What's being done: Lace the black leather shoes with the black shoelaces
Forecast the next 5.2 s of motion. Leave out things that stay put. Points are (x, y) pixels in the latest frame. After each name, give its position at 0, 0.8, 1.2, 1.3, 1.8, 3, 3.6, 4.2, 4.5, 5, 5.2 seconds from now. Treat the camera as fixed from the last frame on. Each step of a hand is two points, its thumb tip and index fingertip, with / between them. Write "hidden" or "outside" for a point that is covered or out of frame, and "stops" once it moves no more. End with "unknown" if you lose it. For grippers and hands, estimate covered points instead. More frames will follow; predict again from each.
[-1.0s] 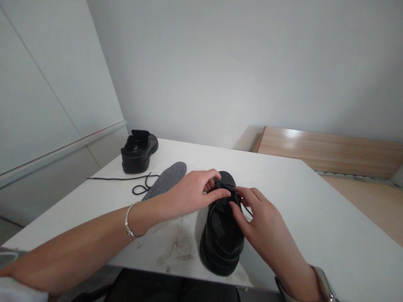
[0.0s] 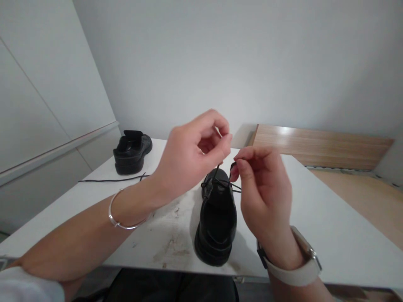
black leather shoe: (217, 216) (217, 216) (217, 216) (217, 216) (217, 216) (217, 216) (215, 218) (212, 217) (192, 214) stops
black shoelace: (220, 180) (218, 177) (216, 182) (215, 184) (217, 184) (219, 185) (220, 189) (212, 182) (195, 182) (193, 180) (192, 179)
left hand: (229, 142)/(229, 146) (241, 142)/(240, 134) (173, 146)/(174, 150) (163, 147)/(164, 151) (160, 152)/(160, 152) (210, 186)/(211, 189) (214, 196)/(219, 189) (200, 192)/(201, 194) (185, 188)/(186, 191) (186, 184)/(185, 188) (184, 185)/(183, 189)
right hand: (240, 163)/(238, 163) (240, 143)/(239, 144) (294, 162)/(296, 178) (307, 172)/(312, 189) (319, 191)/(318, 200) (235, 193)/(233, 194) (228, 198)/(223, 189) (222, 191)/(217, 193) (205, 186)/(201, 189) (200, 182)/(195, 183) (197, 180)/(193, 183)

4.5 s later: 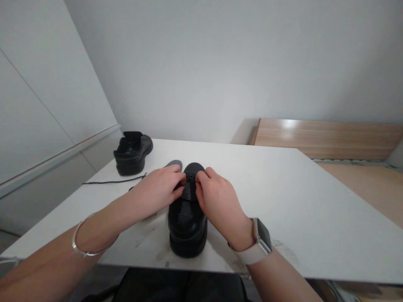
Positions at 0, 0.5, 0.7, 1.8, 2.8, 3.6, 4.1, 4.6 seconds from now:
black shoelace: (191, 179) (189, 177) (187, 177) (184, 167) (181, 173) (184, 179) (185, 179) (187, 182)
left hand: (181, 185)/(182, 188) (181, 181)/(181, 185) (180, 183)/(179, 187) (187, 151)/(188, 140) (178, 149)/(180, 144) (160, 172)/(162, 170) (174, 183)/(179, 187) (180, 192)/(185, 185)
right hand: (200, 183)/(197, 185) (194, 179)/(190, 180) (191, 177)/(187, 180) (188, 144)/(187, 149) (195, 147)/(194, 149) (214, 177)/(213, 178) (199, 186)/(194, 188) (194, 193)/(187, 184)

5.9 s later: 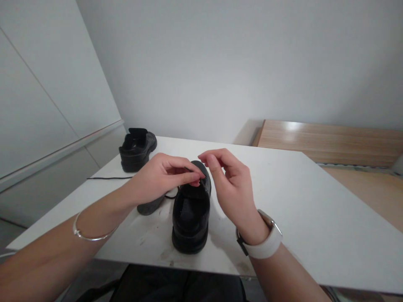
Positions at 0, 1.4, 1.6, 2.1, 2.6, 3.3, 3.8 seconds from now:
black shoelace: (202, 178) (196, 175) (195, 177) (199, 183) (200, 178) (193, 179) (196, 180)
left hand: (200, 177)/(203, 181) (206, 175)/(202, 179) (201, 172)/(197, 177) (197, 182)/(191, 182) (199, 180)/(197, 187) (182, 186)/(180, 189) (156, 196)/(161, 195)
right hand: (205, 158)/(198, 163) (203, 167)/(202, 170) (198, 174)/(197, 171) (213, 191)/(209, 197) (198, 177)/(194, 179) (208, 182)/(205, 182) (195, 230)/(202, 238)

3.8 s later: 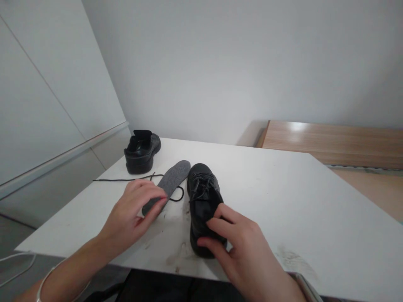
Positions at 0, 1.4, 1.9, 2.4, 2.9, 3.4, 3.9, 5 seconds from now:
black leather shoe: (205, 210) (307, 181) stops
black shoelace: (203, 184) (307, 166) stops
black leather shoe: (142, 152) (145, 152) (142, 143) (125, 162) (112, 181) (156, 187) (226, 212) (225, 223)
gray insole: (168, 184) (168, 184) (168, 184) (168, 184) (171, 180) (259, 188) (281, 218) (242, 198)
left hand: (162, 200)/(166, 199) (142, 158)/(136, 150) (139, 154)/(132, 152) (119, 193)/(112, 194) (108, 207)/(101, 211) (173, 226)/(171, 233) (253, 253)/(243, 254) (214, 205)/(223, 168)

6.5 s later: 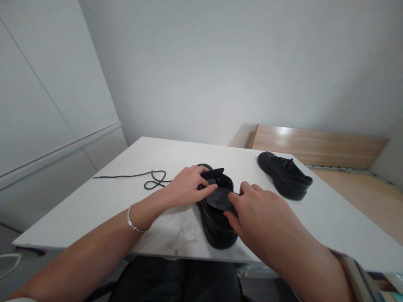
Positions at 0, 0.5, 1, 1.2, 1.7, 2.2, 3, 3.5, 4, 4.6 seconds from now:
left hand: (217, 187)/(211, 193) (217, 186)/(219, 184) (213, 182)/(219, 182) (208, 183)/(218, 181) (205, 185)/(217, 175) (205, 184)/(217, 175) (204, 186)/(218, 176) (203, 185)/(217, 177) (192, 168)/(204, 158) (102, 177)/(108, 174)
right hand: (230, 208)/(234, 209) (237, 197)/(238, 211) (225, 185)/(220, 190) (218, 190)/(215, 190) (226, 202)/(229, 209) (215, 190)/(214, 195) (218, 205)/(211, 200) (204, 199)/(201, 199) (206, 193)/(205, 199) (160, 169)/(161, 172)

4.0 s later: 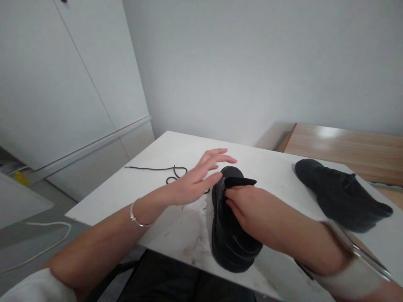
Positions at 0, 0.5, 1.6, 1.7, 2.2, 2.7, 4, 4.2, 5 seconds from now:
black shoelace: (174, 174) (178, 178) (218, 177) (230, 178) (235, 176) (233, 178) (237, 178) (238, 178) (231, 179)
left hand: (219, 173)/(235, 163) (132, 167)/(137, 164) (152, 111)/(149, 105) (167, 113)/(170, 115) (224, 167)/(227, 170) (218, 179)/(219, 181) (224, 178)/(229, 180) (228, 176)/(231, 180) (226, 180)/(228, 184)
right hand: (232, 203)/(229, 209) (183, 168)/(184, 170) (335, 134)/(348, 142) (312, 149)/(316, 151) (257, 178)/(253, 181) (254, 184)/(253, 188) (257, 188)/(249, 190) (259, 190)/(246, 183) (249, 180)/(248, 186)

